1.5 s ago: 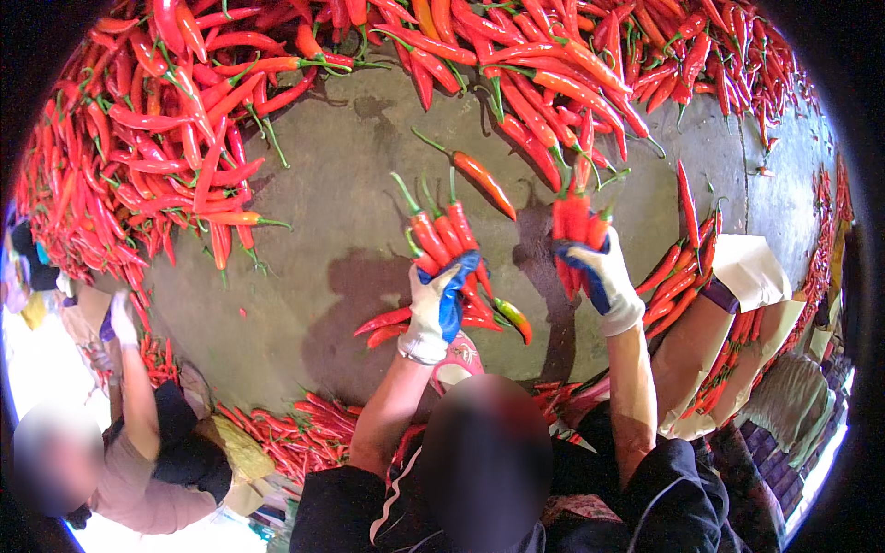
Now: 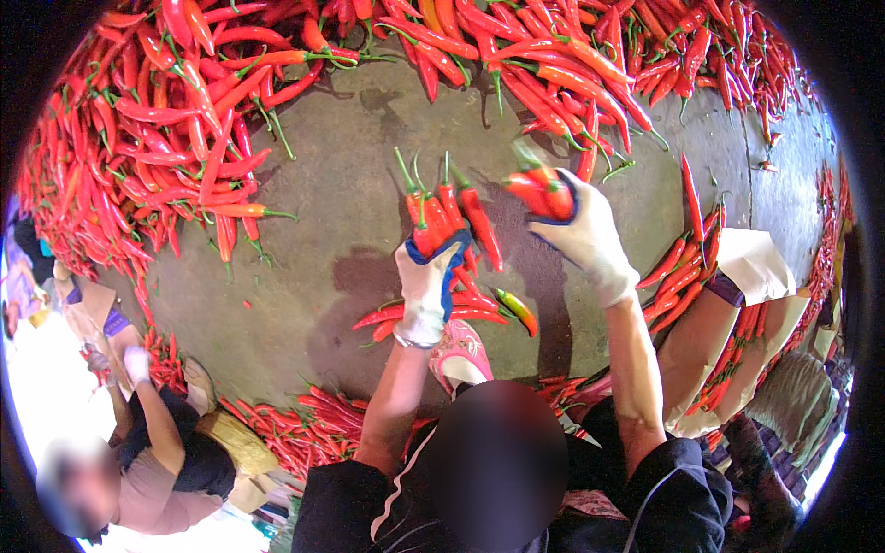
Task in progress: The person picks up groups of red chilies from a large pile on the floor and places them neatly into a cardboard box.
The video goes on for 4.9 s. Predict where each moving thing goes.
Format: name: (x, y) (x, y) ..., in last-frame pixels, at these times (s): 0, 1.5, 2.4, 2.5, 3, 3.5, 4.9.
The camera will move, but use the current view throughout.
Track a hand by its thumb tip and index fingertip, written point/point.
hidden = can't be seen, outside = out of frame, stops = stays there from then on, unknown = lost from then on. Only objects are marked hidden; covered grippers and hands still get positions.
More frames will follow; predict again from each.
bunch of red chilies: (436, 225) (390, 239) (422, 190) (430, 188) (364, 242) (512, 213) (418, 238)
bunch of red chilies: (543, 195) (478, 245) (530, 127) (525, 123) (584, 219) (557, 238) (574, 225)
left hand: (462, 240)/(454, 226) (423, 250)/(407, 227) (448, 212)/(433, 191) (449, 210)/(438, 186) (387, 248)/(369, 218) (496, 232)/(504, 186) (450, 264)/(447, 209)
right hand: (533, 223)/(550, 175) (473, 276)/(480, 250) (537, 150)/(561, 105) (535, 154)/(553, 107) (567, 229)/(577, 188) (534, 248)/(539, 231) (547, 250)/(561, 212)

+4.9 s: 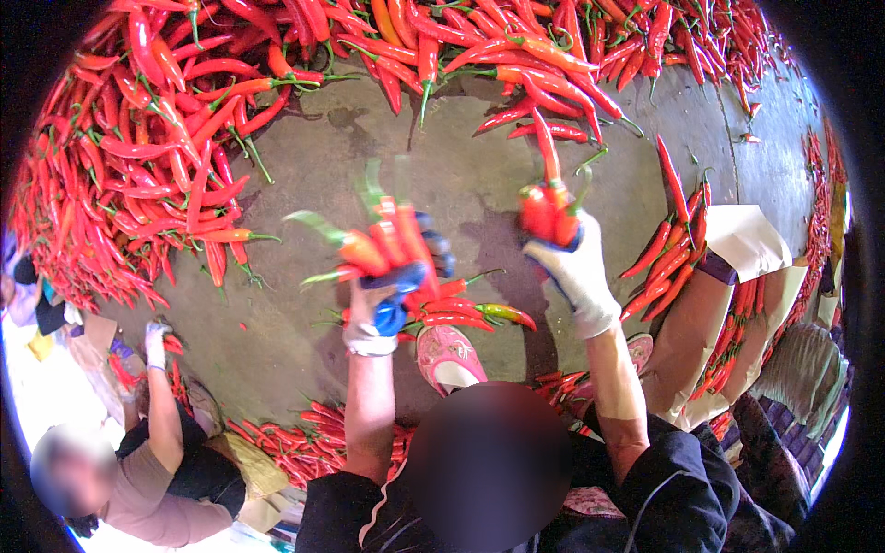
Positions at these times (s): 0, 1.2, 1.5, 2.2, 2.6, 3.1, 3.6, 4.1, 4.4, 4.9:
bunch of red chilies: (390, 249) (519, 198) (508, 224) (493, 203) (555, 202) (727, 250) (712, 313) (725, 318) (709, 300) hidden
bunch of red chilies: (549, 218) (549, 226) (550, 239) hidden hidden hidden hidden hidden hidden hidden
left hand: (422, 271)/(417, 217) (511, 222)/(503, 183) (512, 251)/(505, 201) (482, 230)/(481, 200) (544, 224)/(546, 211) (726, 274)/(731, 241) (715, 310)/(718, 299) (725, 304)/(733, 304) (695, 314)/(704, 305) (645, 294)/(655, 268)
right hand: (523, 247)/(535, 207) (527, 228)/(527, 211) (518, 265)/(521, 226) (521, 249)/(523, 200) (563, 261)/(551, 243) (719, 274)/(696, 262) (728, 314)/(738, 302) (728, 354)/(725, 338) (697, 331)/(701, 328) (722, 335)/(733, 323)

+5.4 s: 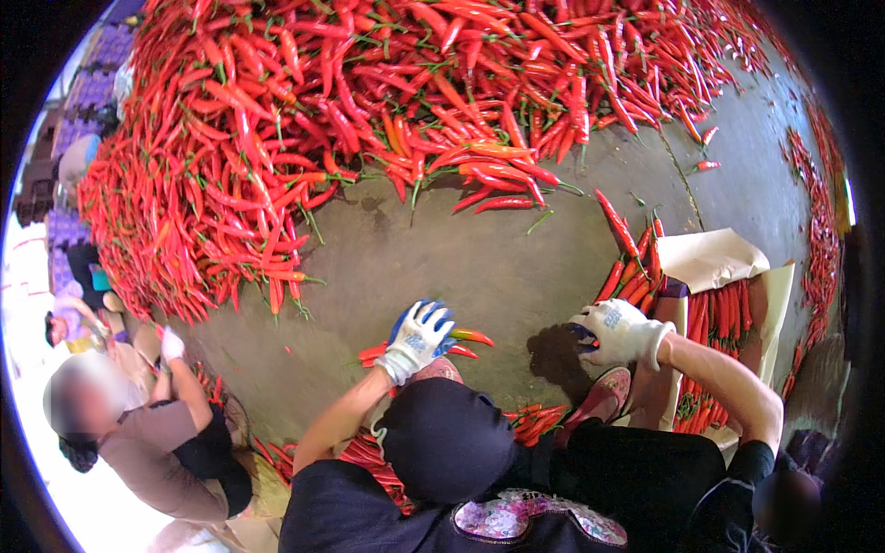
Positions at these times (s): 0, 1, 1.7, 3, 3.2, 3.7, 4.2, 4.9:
bunch of red and orange chilies: hidden hidden (457, 259) (386, 257) (417, 254) (422, 284) (476, 245) (455, 269)
left hand: (450, 343)/(449, 324) (445, 189)/(431, 178) (405, 276)/(424, 265) (395, 265)/(394, 254) (436, 258)/(435, 250) (439, 282)/(432, 267) (482, 253)/(474, 232) (468, 272)/(453, 260)
right hand: (584, 358)/(577, 330) (484, 232)/(476, 192) (461, 263)/(449, 229) (495, 257)/(504, 236) (543, 212)/(558, 187) (510, 284)/(516, 250) (529, 263)/(531, 271) (563, 247)/(582, 229)

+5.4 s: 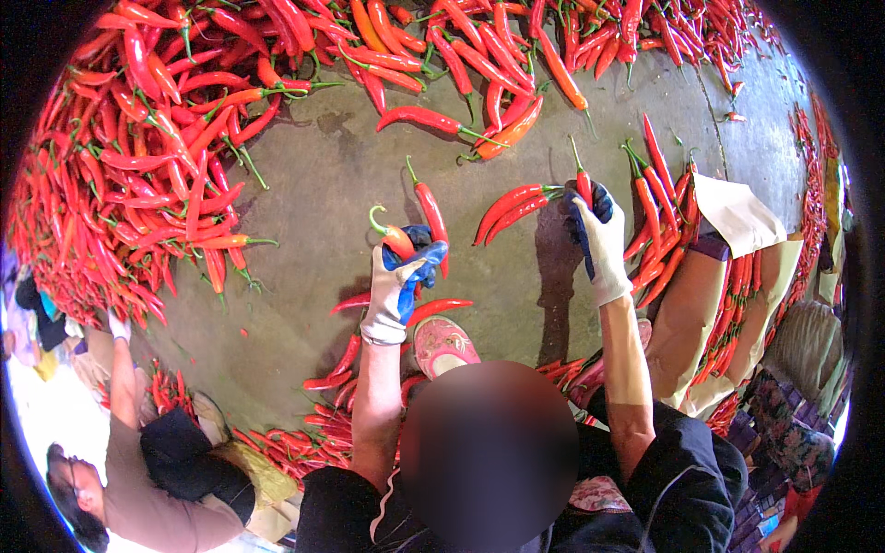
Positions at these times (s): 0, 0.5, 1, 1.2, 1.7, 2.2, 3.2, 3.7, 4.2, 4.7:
bunch of red and orange chilies: (400, 243) (424, 234) (371, 241) (369, 246) (370, 299) (406, 259) (473, 153) (415, 183) (412, 136) (406, 111)
bunch of red chilies: (584, 191) (558, 198) (475, 254) (482, 201) (466, 193) (541, 153) (520, 143) (566, 147) (551, 157) (529, 196)
curved red chili: (419, 118) (419, 118) (419, 118) (419, 118) (405, 224) hidden hidden hidden hidden hidden
pair of curved red chilies: (509, 209) (509, 209) (436, 263) (430, 298) stops
left hand: (437, 247)/(431, 240) (451, 253)/(449, 218) (378, 241)/(391, 230) (397, 248)/(395, 224) (401, 303)/(393, 287) (406, 268)/(397, 239) (490, 162)/(474, 139) (449, 177)/(439, 164) (442, 130)/(426, 129) (439, 122)/(427, 120)
right hand: (569, 201)/(573, 187) (545, 210)/(548, 187) (473, 272)/(475, 235) (463, 224)/(476, 192) (457, 213)/(461, 178) (531, 166)/(533, 131) (510, 161)/(518, 139) (546, 155)/(548, 147) (537, 165)/(535, 162) (503, 218)/(511, 196)

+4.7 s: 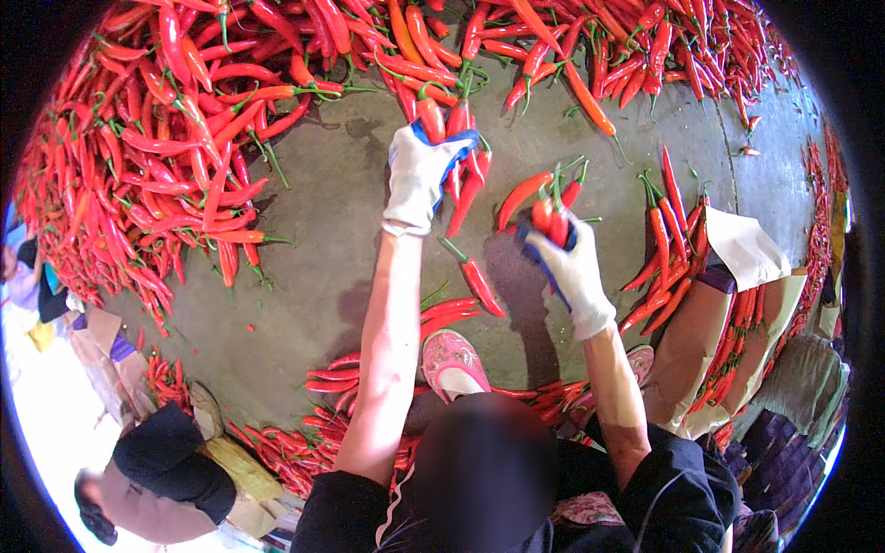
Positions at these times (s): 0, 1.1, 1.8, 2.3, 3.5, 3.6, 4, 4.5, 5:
bunch of red and orange chilies: (440, 124) (467, 165) (469, 197) (411, 282) (487, 309) (473, 319) (399, 308) (585, 258) (398, 267)
bunch of red chilies: (552, 220) (604, 241) (585, 195) (599, 250) (595, 140) (581, 167) (622, 222) (650, 241) (475, 200)
long orange-red chili: (589, 100) (589, 100) (589, 100) (589, 100) (575, 99) (551, 125) (550, 232) hidden hidden
curved orange-red chili: (521, 196) (521, 196) (521, 196) (521, 196) (512, 276) (503, 283) stops
left hand: (471, 139)/(459, 135) (481, 183)/(464, 157) (485, 210)/(468, 182) (420, 293)/(409, 271) (481, 322)/(487, 287) (466, 332)/(472, 296) (414, 317)/(404, 290) (561, 257)/(560, 248) (402, 268)/(411, 240)
right hand: (525, 238)/(534, 217) (614, 215)/(595, 208) (564, 203)/(596, 194) (602, 233)/(597, 224) (580, 154)/(602, 124) (574, 185)/(589, 144) (626, 206)/(615, 192) (665, 222)/(658, 203) (482, 230)/(484, 184)

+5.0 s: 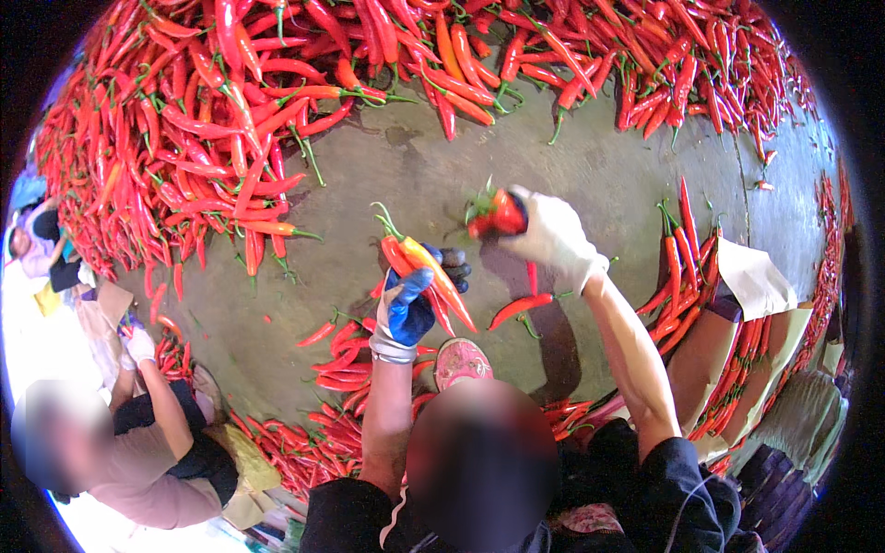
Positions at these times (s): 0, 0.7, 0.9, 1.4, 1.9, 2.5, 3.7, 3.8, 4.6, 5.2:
bunch of red and orange chilies: (422, 274) (465, 157) (470, 240) (423, 262) (443, 233) (567, 202) (473, 184) (493, 181) (506, 219) (495, 264)
bunch of red chilies: (499, 216) (506, 114) (556, 165) (615, 230) (548, 268) (632, 264) (565, 245) (591, 237) (538, 118) (547, 157)
left hand: (426, 274)/(436, 249) (486, 157)/(479, 141) (483, 243)/(481, 224) (435, 256)/(437, 230) (466, 230)/(461, 207) (552, 207)/(560, 176) (475, 200)/(466, 153) (473, 200)/(484, 153) (476, 218)/(484, 189) (468, 270)/(486, 234)
right hand: (504, 245)/(509, 201) (487, 127)/(494, 116) (540, 177)/(540, 156) (608, 213)/(603, 197) (543, 290)/(542, 243) (636, 251)/(625, 229) (552, 264)/(549, 242) (584, 222)/(577, 211) (523, 132)/(536, 99) (534, 177)/(545, 145)

